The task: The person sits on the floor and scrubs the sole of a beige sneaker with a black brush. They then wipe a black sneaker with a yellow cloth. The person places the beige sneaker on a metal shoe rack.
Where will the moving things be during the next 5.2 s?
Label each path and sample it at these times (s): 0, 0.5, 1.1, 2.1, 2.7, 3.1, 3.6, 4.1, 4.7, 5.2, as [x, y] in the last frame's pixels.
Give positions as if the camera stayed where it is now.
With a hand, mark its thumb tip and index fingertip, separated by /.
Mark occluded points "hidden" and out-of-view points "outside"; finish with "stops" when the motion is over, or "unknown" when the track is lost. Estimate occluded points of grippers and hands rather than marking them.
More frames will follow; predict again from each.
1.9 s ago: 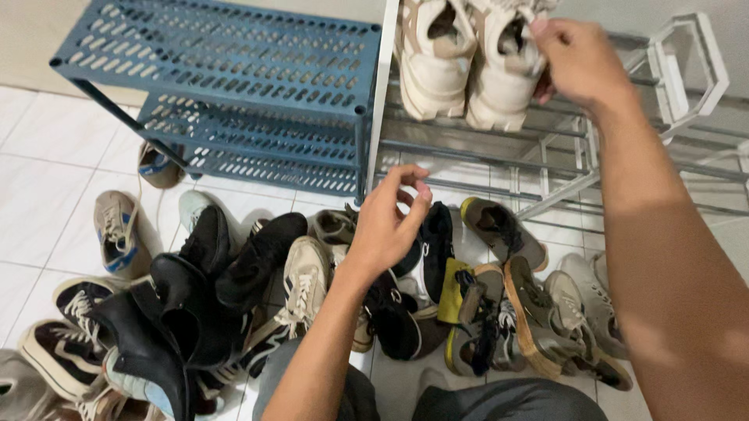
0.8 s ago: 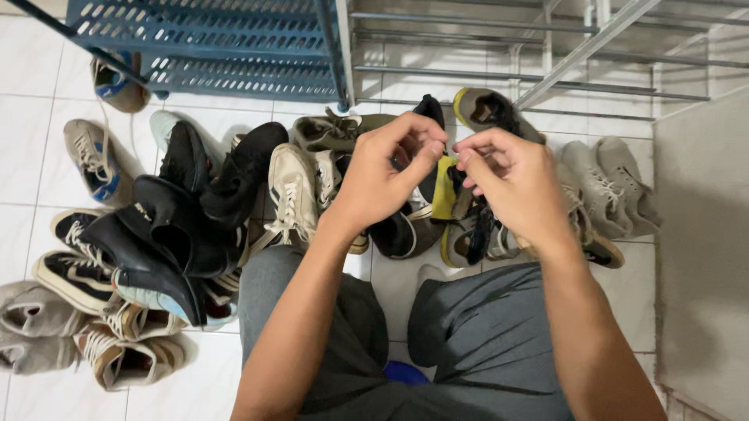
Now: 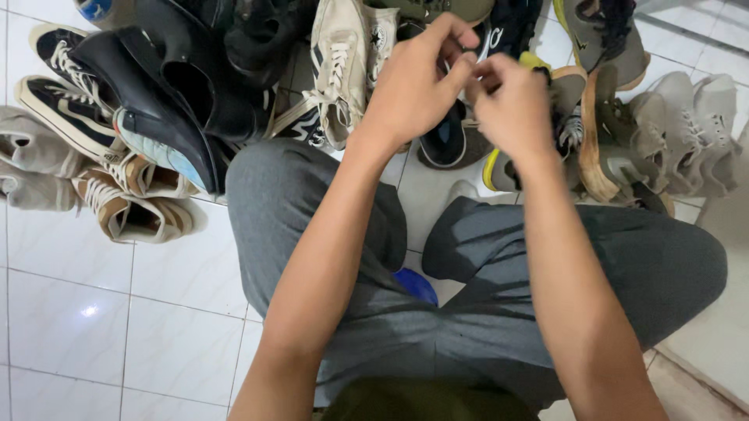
black sneaker with white sole and ring logo: [446, 126] [428, 96] outside hidden hidden hidden hidden hidden hidden hidden
yellow cloth with black trim: [532, 66] [532, 66] [532, 66] hidden hidden hidden [630, 32] outside [637, 42] [667, 5]
left hand: [468, 61]/[465, 40] [431, 68]/[424, 49] [471, 74]/[406, 3] [559, 47]/outside [575, 18]/outside outside outside [583, 19]/outside [555, 37]/outside [544, 54]/outside
right hand: [467, 81]/[476, 78] [447, 119]/[453, 95] [497, 72]/[504, 38] [619, 52]/[584, 21] [511, 90]/[523, 75] [526, 63]/[530, 48] [636, 9]/outside outside [620, 40]/outside outside

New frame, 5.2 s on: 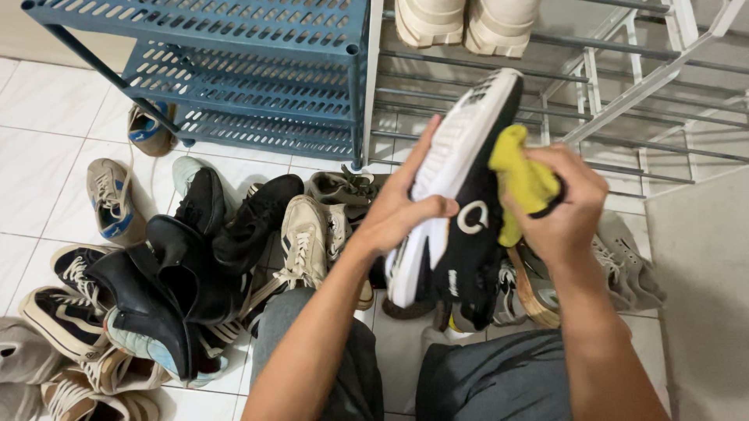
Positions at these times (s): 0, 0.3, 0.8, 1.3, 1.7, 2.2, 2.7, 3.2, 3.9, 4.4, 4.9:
black sneaker with white sole and ring logo: [462, 193] [457, 190] [461, 200] [457, 200] [439, 165] [395, 147] [460, 188] [396, 138] [434, 171] [434, 173] [443, 179]
yellow cloth with black trim: [522, 181] [503, 198] [514, 180] [488, 190] [466, 220] [446, 233] [516, 189] [474, 246] [571, 166] [541, 176] [479, 162]
left hand: [451, 214]/[436, 113] [450, 209]/[437, 114] [444, 211]/[450, 126] [451, 207]/[437, 124] [435, 179]/[399, 95] [381, 150]/[334, 102] [460, 209]/[417, 113] [374, 151]/[333, 81] [424, 177]/[384, 105] [428, 178]/[382, 107] [445, 188]/[397, 106]
right hand: [505, 179]/[526, 154] [488, 195]/[499, 175] [506, 173]/[517, 161] [479, 193]/[485, 172] [458, 225]/[456, 199] [467, 247]/[437, 218] [508, 167]/[513, 149] [488, 254]/[449, 222] [614, 139]/[606, 117] [549, 172]/[548, 150] [499, 204]/[484, 139]

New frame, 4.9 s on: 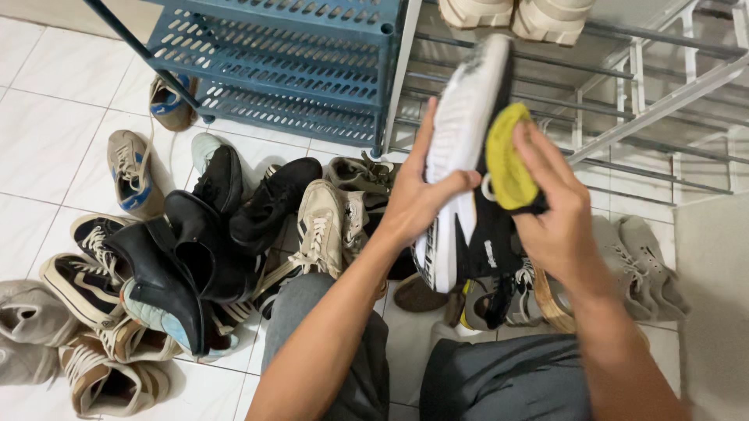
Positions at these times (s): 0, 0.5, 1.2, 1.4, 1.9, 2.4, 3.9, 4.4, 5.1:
black sneaker with white sole and ring logo: [470, 173] [426, 137] [393, 111] [382, 113] [412, 129] [518, 213] [474, 134] [500, 177] [479, 164]
yellow cloth with black trim: [510, 158] [482, 227] [479, 201] [491, 195] [539, 188] [597, 171] [530, 217] [607, 179] [523, 196]
left hand: [473, 182]/[429, 96] [419, 144]/[371, 78] [376, 125]/[321, 80] [358, 124]/[352, 98] [386, 126]/[418, 115] [503, 235]/[493, 128] [441, 162]/[400, 97] [446, 232]/[476, 128] [425, 202]/[446, 127]
right hand: [527, 203]/[519, 134] [519, 249]/[470, 212] [485, 223]/[456, 179] [496, 215]/[468, 171] [525, 193]/[532, 155] [597, 153]/[603, 132] [516, 202]/[513, 187] [603, 162]/[619, 149] [516, 194]/[522, 161]

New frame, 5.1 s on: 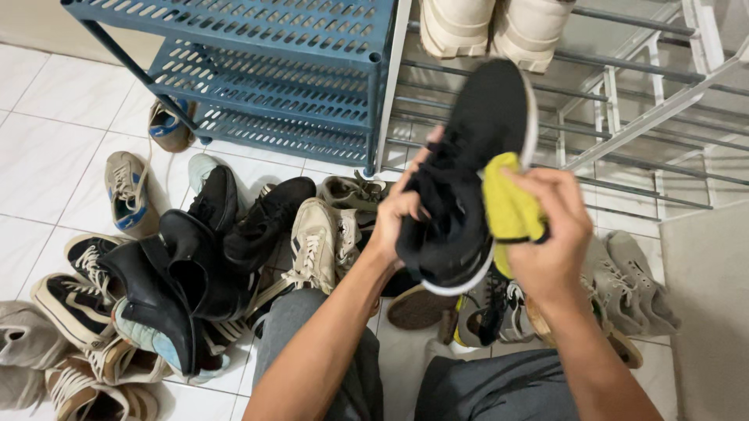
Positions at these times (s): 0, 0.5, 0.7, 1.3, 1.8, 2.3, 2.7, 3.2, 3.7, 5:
black sneaker with white sole and ring logo: [468, 175] [479, 181] [491, 185] [487, 202] [505, 218] [488, 209] [492, 204] [472, 169] [429, 141] [382, 144]
yellow cloth with black trim: [510, 206] [495, 250] [521, 227] [533, 204] [605, 179] [557, 190] [588, 181] [515, 210] [483, 279] [456, 271]
left hand: [416, 213]/[436, 140] [446, 231]/[447, 133] [456, 228]/[472, 134] [450, 211]/[484, 159] [449, 239]/[511, 193] [437, 233]/[493, 174] [441, 224]/[493, 171] [441, 190]/[443, 134] [400, 152]/[385, 110] [346, 161]/[357, 147]
right hand: [504, 204]/[508, 172] [477, 255]/[480, 218] [502, 219]/[527, 194] [538, 205]/[531, 170] [610, 167]/[614, 147] [574, 179]/[568, 156] [591, 172]/[598, 151] [506, 195]/[512, 172] [497, 286]/[466, 255] [481, 283]/[434, 240]

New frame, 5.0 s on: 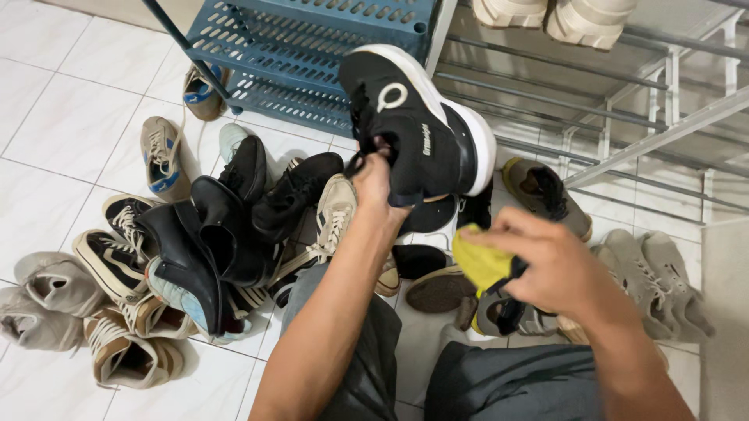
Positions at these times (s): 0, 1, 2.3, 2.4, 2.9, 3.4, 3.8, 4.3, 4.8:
black sneaker with white sole and ring logo: [415, 126] [444, 128] [485, 133] [481, 127] [531, 162] [477, 129] [500, 146] [451, 132] [538, 176]
yellow cloth with black trim: [486, 261] [512, 252] [496, 247] [496, 245] [574, 189] [529, 211] [517, 202] [494, 237] [589, 186]
left hand: [377, 141]/[389, 128] [414, 147]/[395, 93] [440, 158]/[448, 99] [445, 142]/[442, 92] [484, 190]/[497, 125] [444, 140]/[436, 94] [468, 159]/[468, 106] [413, 126]/[409, 106] [501, 203]/[514, 141]
right hand: [510, 275]/[466, 227] [503, 236]/[508, 209] [492, 242]/[490, 215] [499, 246]/[490, 214] [565, 174]/[586, 166] [523, 203]/[536, 178] [530, 213]/[509, 165] [495, 239]/[477, 194] [594, 169]/[600, 138]

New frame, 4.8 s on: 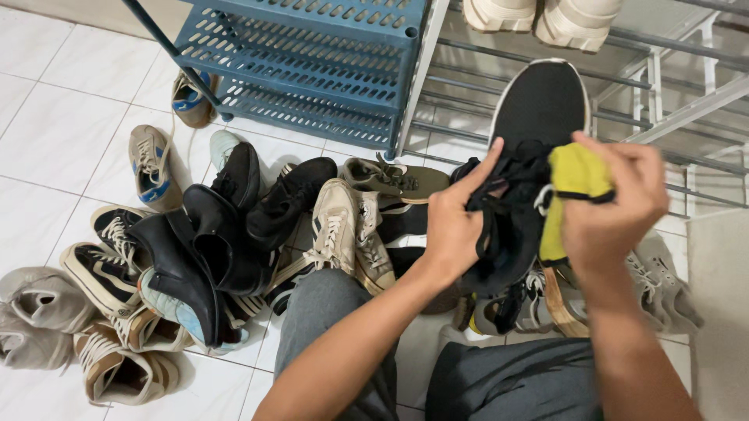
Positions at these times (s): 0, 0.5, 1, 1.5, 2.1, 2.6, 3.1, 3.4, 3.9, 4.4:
black sneaker with white sole and ring logo: [524, 175] [488, 144] [478, 146] [465, 147] [489, 160] [444, 147] [490, 174] [490, 203] [488, 207] [475, 190]
yellow cloth with black trim: [573, 184] [526, 198] [515, 208] [496, 228] [521, 200] [471, 214] [560, 166] [542, 186] [547, 171] [518, 189]
left hand: [490, 204]/[499, 143] [440, 185]/[469, 117] [438, 159]/[440, 106] [436, 156]/[428, 113] [460, 168]/[449, 132] [408, 132]/[408, 123] [482, 173]/[437, 137] [510, 239]/[498, 199] [505, 221]/[500, 176] [486, 209]/[480, 165]
right hand: [578, 167]/[582, 136] [515, 187]/[528, 168] [515, 191]/[527, 175] [488, 213]/[498, 193] [519, 195]/[528, 170] [449, 254]/[471, 188] [507, 199]/[543, 150] [516, 225]/[531, 166] [532, 189]/[536, 142] [515, 201]/[509, 158]

